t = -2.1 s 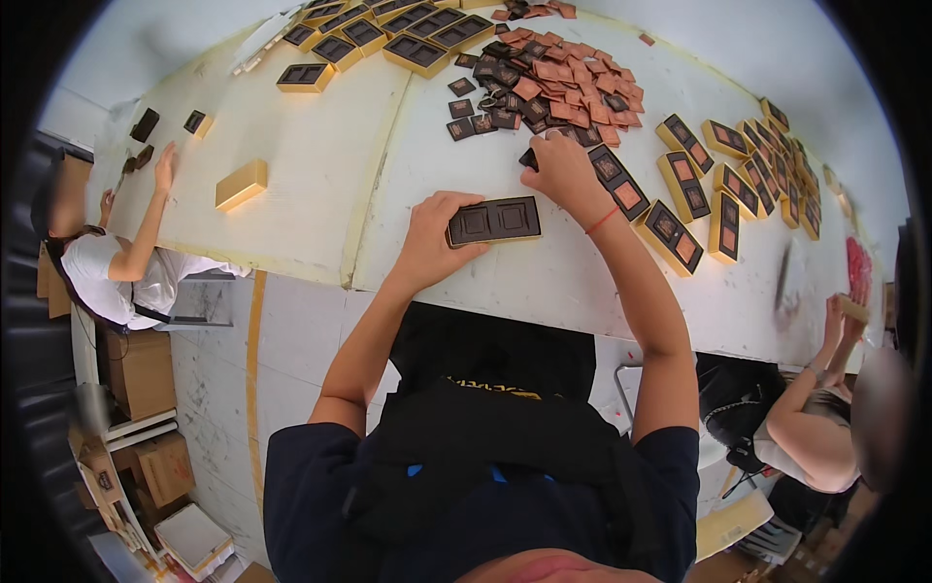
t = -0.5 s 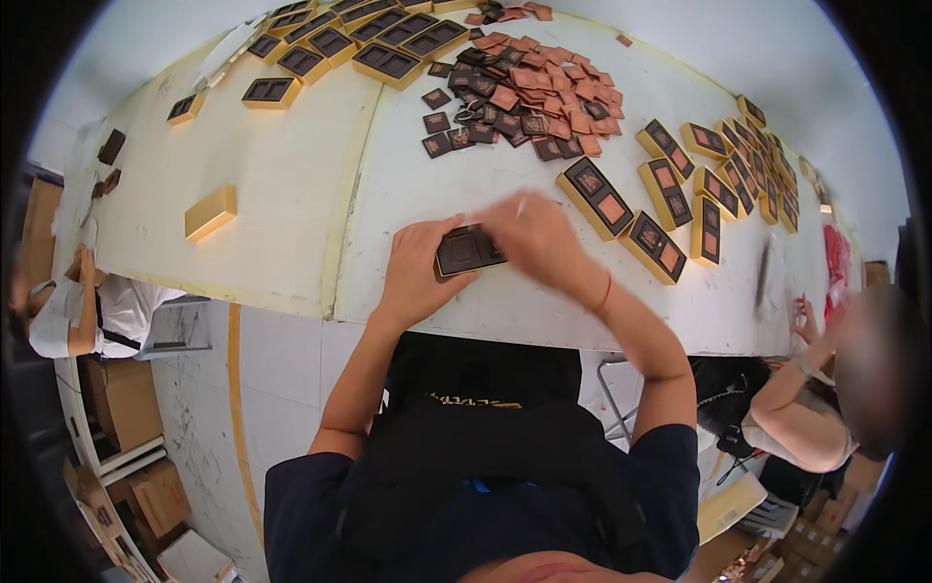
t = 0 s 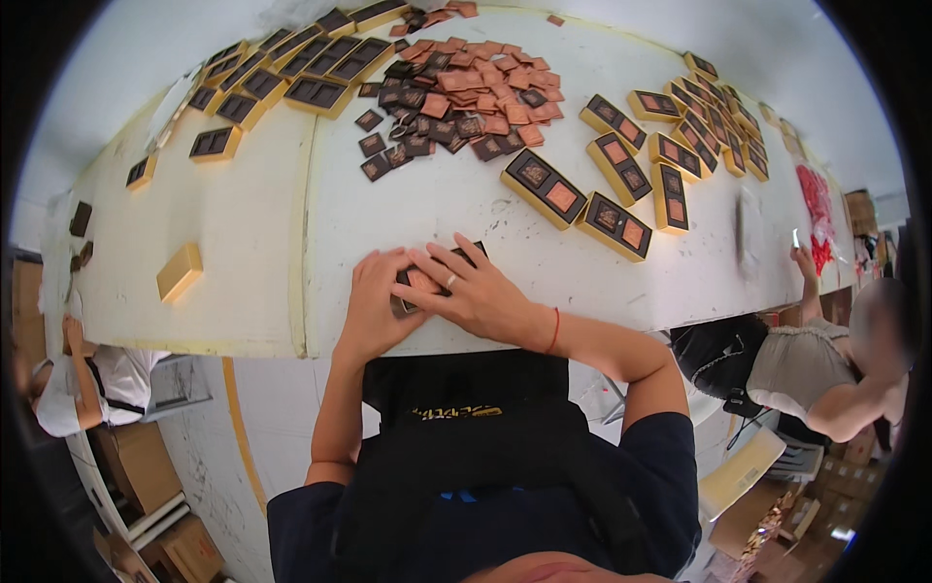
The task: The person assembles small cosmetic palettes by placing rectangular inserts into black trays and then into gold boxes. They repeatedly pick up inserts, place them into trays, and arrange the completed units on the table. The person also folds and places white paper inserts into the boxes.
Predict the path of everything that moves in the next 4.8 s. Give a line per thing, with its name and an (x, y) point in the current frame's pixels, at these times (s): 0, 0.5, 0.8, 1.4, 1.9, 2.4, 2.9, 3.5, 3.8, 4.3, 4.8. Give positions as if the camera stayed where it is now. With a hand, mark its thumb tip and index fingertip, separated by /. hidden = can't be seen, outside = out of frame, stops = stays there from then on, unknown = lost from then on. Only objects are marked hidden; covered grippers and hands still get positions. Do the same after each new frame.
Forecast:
gold box with black tray: (440, 280) (572, 188) (614, 165) stops
gold box with black tray: (179, 273) (179, 273) (179, 273) (435, 261) (438, 237) (454, 238) (454, 233) (459, 234) (463, 235) (465, 237) (607, 178)
gold box with black tray: (316, 95) (316, 95) (316, 95) (316, 95) (316, 95) (316, 95) (316, 95) (316, 95) (316, 95) (316, 95) (288, 132)
copper square packet: (422, 281) (500, 221) (541, 190) (603, 146) stops
dark brown square packet: hidden (481, 149) (481, 149) (494, 169) (495, 167) (461, 214) (443, 238) (447, 238) (450, 237) (580, 157) (580, 157)
copper square packet: hidden hidden hidden hidden hidden (483, 145) (483, 145) (497, 162) (483, 223) (485, 232) (536, 210)
left hand: (429, 308)/(417, 259) (406, 200)/(409, 157) (210, 224)/(181, 213) (404, 293)/(407, 247) (393, 222)/(379, 237) (450, 262)/(447, 210) (444, 267)/(443, 241) (443, 265)/(437, 243) (445, 268)/(438, 245) (409, 191)/(397, 179) (328, 185)/(319, 153)
right hand: (431, 313)/(407, 283) (556, 199)/(551, 168) (555, 168)/(558, 131) (501, 198)/(502, 173) (494, 178)/(498, 159) (475, 202)/(471, 205) (465, 209)/(466, 195) (506, 175)/(490, 169) (517, 236)/(484, 225) (496, 261)/(482, 229) (537, 156)/(539, 121)

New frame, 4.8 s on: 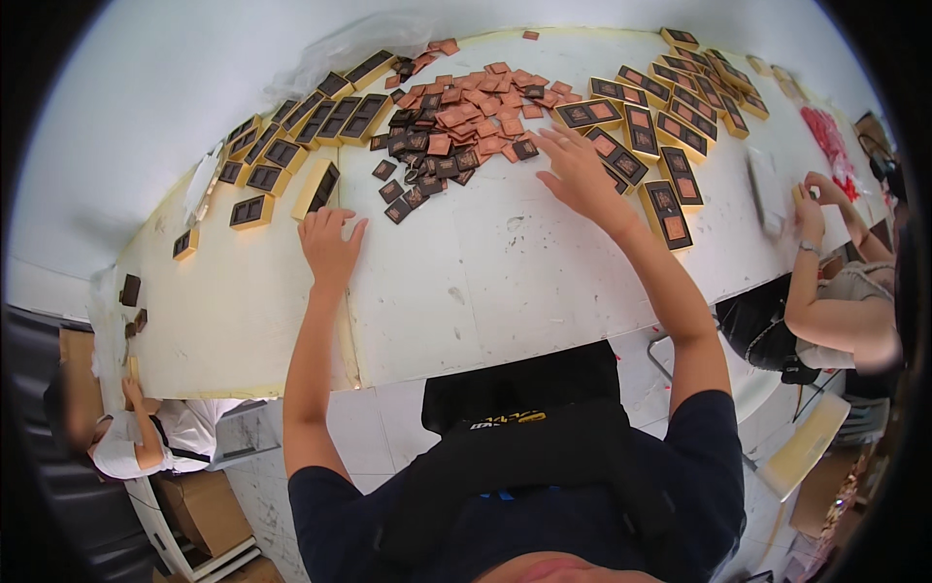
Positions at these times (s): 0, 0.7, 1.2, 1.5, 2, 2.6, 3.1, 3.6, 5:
gold box with black tray: (609, 175) (578, 175) stops
gold box with black tray: (316, 191) (358, 240) (446, 282) (458, 273) (451, 282) (535, 231) (563, 215) stops
gold box with black tray: (250, 211) (250, 211) (250, 211) (250, 211) (250, 211) (246, 213) (389, 254) (468, 278) (470, 283)
copper square packet: (549, 220) (605, 181) stops
dark brown square packet: (524, 149) (489, 212) (450, 284) (456, 280) (462, 281) (577, 199) stops
copper square packet: hidden (505, 159) (505, 159) (507, 161) (485, 258) (554, 236) (604, 220) stops
dark brown square packet: hidden hidden (428, 232) (428, 232) (428, 232) (428, 232) (433, 228) (456, 264) (453, 292)
left hand: (361, 232)/(348, 205) (353, 271)/(344, 248) (452, 305)/(441, 265) (451, 310)/(451, 287) (456, 309)/(456, 286) (273, 214)/(251, 201) (398, 275)/(382, 242) (473, 300)/(454, 249) (451, 317)/(454, 299)
right hand: (543, 170)/(536, 137) (496, 210)/(478, 201) (459, 279)/(454, 269) (505, 178)/(507, 162) (492, 263)/(475, 248) (585, 248)/(572, 223) (444, 242)/(438, 223) (459, 265)/(458, 252) (496, 259)/(489, 250)

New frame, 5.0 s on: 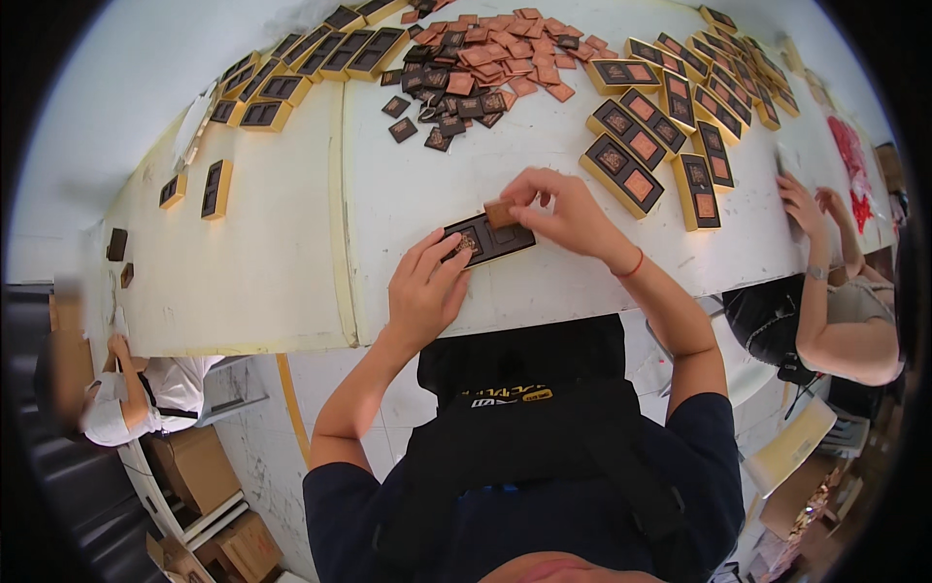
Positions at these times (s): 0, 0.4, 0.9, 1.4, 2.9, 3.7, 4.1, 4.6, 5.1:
gold box with black tray: (488, 236) (481, 242) (596, 158) (644, 118) stops
gold box with black tray: (216, 189) (216, 189) (230, 189) (438, 222) (492, 235) (485, 236) (486, 237) (560, 170) (591, 108)
gold box with black tray: (265, 115) (265, 115) (265, 115) (265, 115) (265, 115) (265, 115) (265, 115) (256, 117) (355, 206)
dark brown square packet: (466, 243) (596, 148) stops
copper square packet: (501, 214) (497, 233) hidden hidden (619, 179) stops
dark brown square packet: hidden hidden hidden (482, 114) (471, 236) (476, 237) (477, 240) (581, 92) (581, 92)
copper square packet: hidden hidden hidden hidden (556, 77) (513, 228) (510, 233) (580, 176) (604, 116)
left hand: (462, 271)/(468, 251) (424, 252)/(418, 231) (241, 211)/(226, 208) (433, 255)/(401, 202) (471, 265)/(475, 249) (472, 267)/(475, 249) (469, 267)/(464, 254) (284, 121)/(254, 112) (361, 234)/(338, 219)
right hand: (519, 212)/(511, 201) (523, 252)/(499, 233) (590, 186)/(589, 154) (476, 114)/(463, 95) (550, 91)/(559, 80) (530, 241)/(513, 224) (529, 263)/(514, 236) (591, 197)/(591, 169) (506, 123)/(497, 91)

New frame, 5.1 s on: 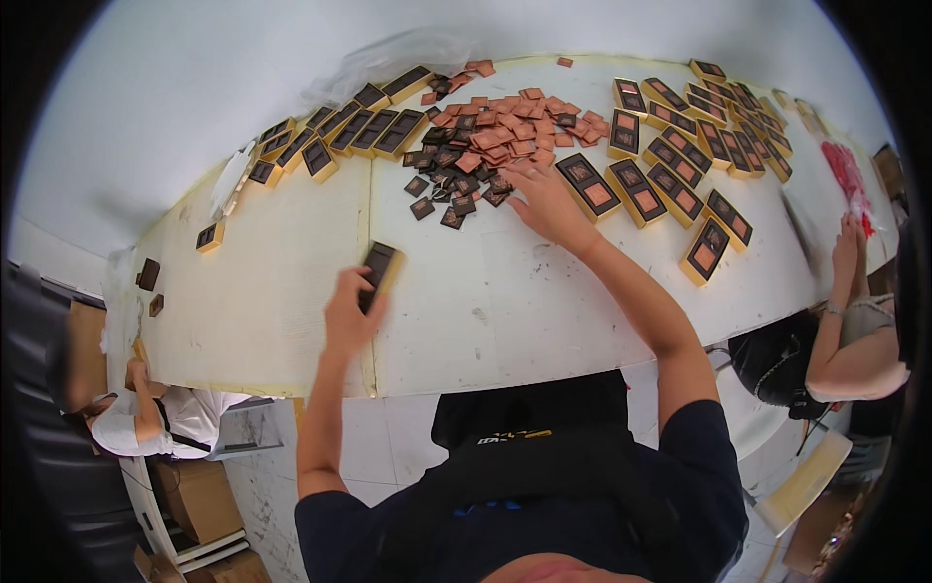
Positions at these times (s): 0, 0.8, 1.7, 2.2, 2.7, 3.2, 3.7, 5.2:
gold box with black tray: (379, 275) (463, 297) (472, 285) (478, 297) (625, 233) (663, 210) stops
gold box with black tray: (400, 133) (400, 133) (400, 133) (400, 133) (389, 136) (385, 267) (532, 305) (520, 316)
dark brown square packet: (501, 184) (454, 305) (458, 295) (466, 302) (549, 265) (627, 231) stops
copper square packet: hidden hidden (489, 223) (499, 287) (582, 260) (655, 236) stops
dark brown square packet: hidden (503, 211) (503, 211) (503, 211) (503, 211) (515, 222) (512, 313) (506, 319)
left hand: (383, 300)/(363, 285) (479, 320)/(434, 279) (468, 317)/(459, 304) (472, 324)/(469, 309) (392, 162)/(383, 147) (370, 296)/(361, 292) (528, 333)/(493, 279) (499, 346)/(501, 329)
right hand: (511, 202)/(502, 173) (455, 299)/(457, 286) (490, 228)/(480, 203) (499, 301)/(492, 284) (619, 247)/(620, 216) (512, 234)/(506, 218) (512, 316)/(500, 306) (537, 303)/(541, 297)

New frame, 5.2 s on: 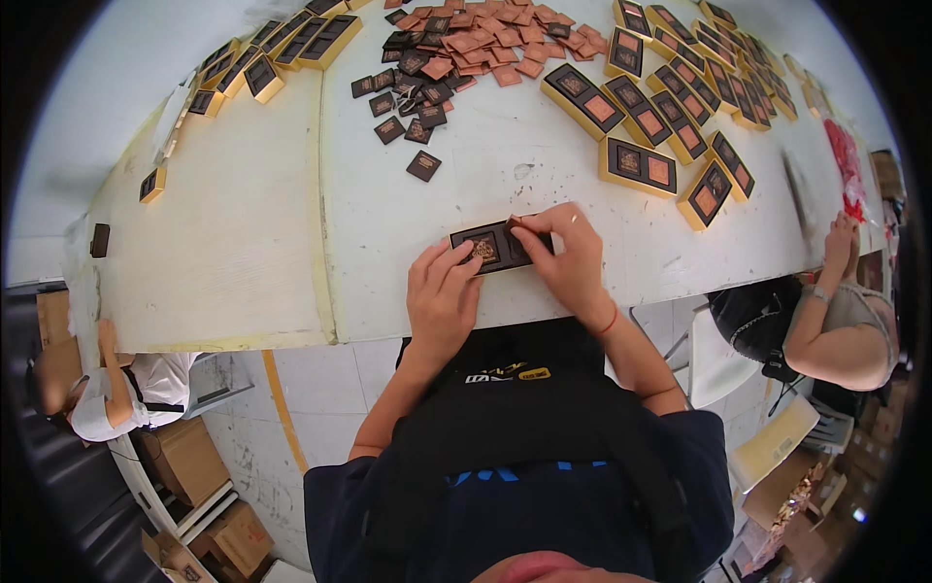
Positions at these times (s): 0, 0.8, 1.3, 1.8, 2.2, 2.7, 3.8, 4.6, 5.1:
gold box with black tray: (499, 246) (553, 204) (646, 111) stops
gold box with black tray: (331, 41) (331, 41) (322, 90) (442, 232) (456, 241) (470, 233) (467, 244) (602, 115) (602, 115)
gold box with black tray: hidden hidden (208, 200) (208, 200) (208, 200) (208, 200) (208, 200) (362, 209) (471, 249)
dark brown square packet: (482, 249) (606, 148) (606, 148) (606, 148) (606, 148) (606, 148) (606, 148) hidden hidden
copper square packet: (518, 230) (574, 205) (637, 169) (637, 169) (637, 169) (637, 169) (637, 169) hidden hidden
dark brown square packet: (424, 166) (424, 166) (424, 166) (444, 221) (442, 248) (447, 240) (586, 101) stops
copper square packet: hidden hidden hidden hidden hidden (510, 58) (485, 241) (618, 120) (618, 120)
copper square packet: hidden hidden hidden hidden hidden hidden hidden (530, 67) (518, 146)
left hand: (474, 279)/(477, 261) (365, 100)/(352, 73) (327, 116)/(308, 104) (434, 259)/(407, 200) (447, 276)/(434, 238) (455, 280)/(457, 254) (434, 259)/(397, 224) (356, 244)/(342, 208) (452, 283)/(450, 238)
right hand: (521, 233)/(526, 227) (568, 237)/(571, 201) (454, 186)/(466, 149) (450, 198)/(442, 197) (456, 242)/(449, 239) (504, 75)/(514, 72) (506, 246)/(489, 235) (542, 78)/(540, 74) (519, 151)/(523, 143)

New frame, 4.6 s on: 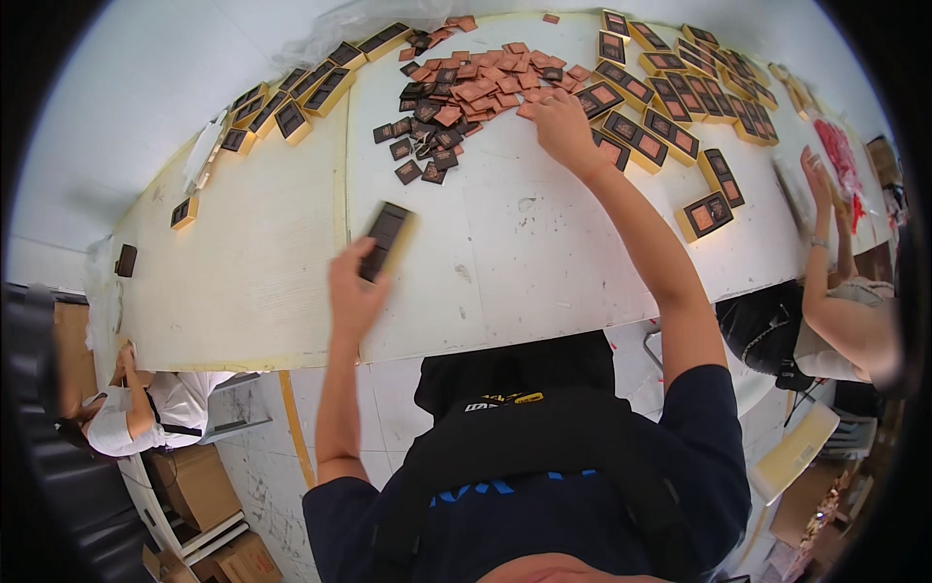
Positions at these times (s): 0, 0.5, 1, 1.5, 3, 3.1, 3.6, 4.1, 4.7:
gold box with black tray: (384, 242) (480, 272) (478, 277) (485, 273) (638, 202) stops
gold box with black tray: (293, 121) (293, 121) (293, 121) (293, 121) (288, 117) (292, 118) (348, 213) (438, 252) (447, 246)
copper square packet: (529, 111) (521, 183) (504, 268) (508, 269) (661, 208) stops
dark brown square packet: hidden hidden (429, 176) (428, 173) (636, 205) (636, 205) (636, 205) (636, 205) hidden
dark brown square packet: hidden hidden hidden hidden (443, 163) (443, 163) (448, 165) (436, 254) (438, 253)
left hand: (378, 276)/(366, 243) (466, 309)/(463, 267) (469, 310)/(465, 273) (439, 184)/(425, 167) (326, 131)/(305, 113) (311, 128)/(293, 113) (353, 238)/(335, 211) (442, 276)/(420, 198) (439, 253)/(430, 198)
right hand: (541, 119)/(538, 116) (523, 188)/(526, 180) (523, 285)/(506, 260) (521, 295)/(515, 259) (628, 230)/(648, 200) (584, 217)/(589, 187) (449, 173)/(445, 162) (448, 245)/(436, 238) (513, 112)/(504, 97)

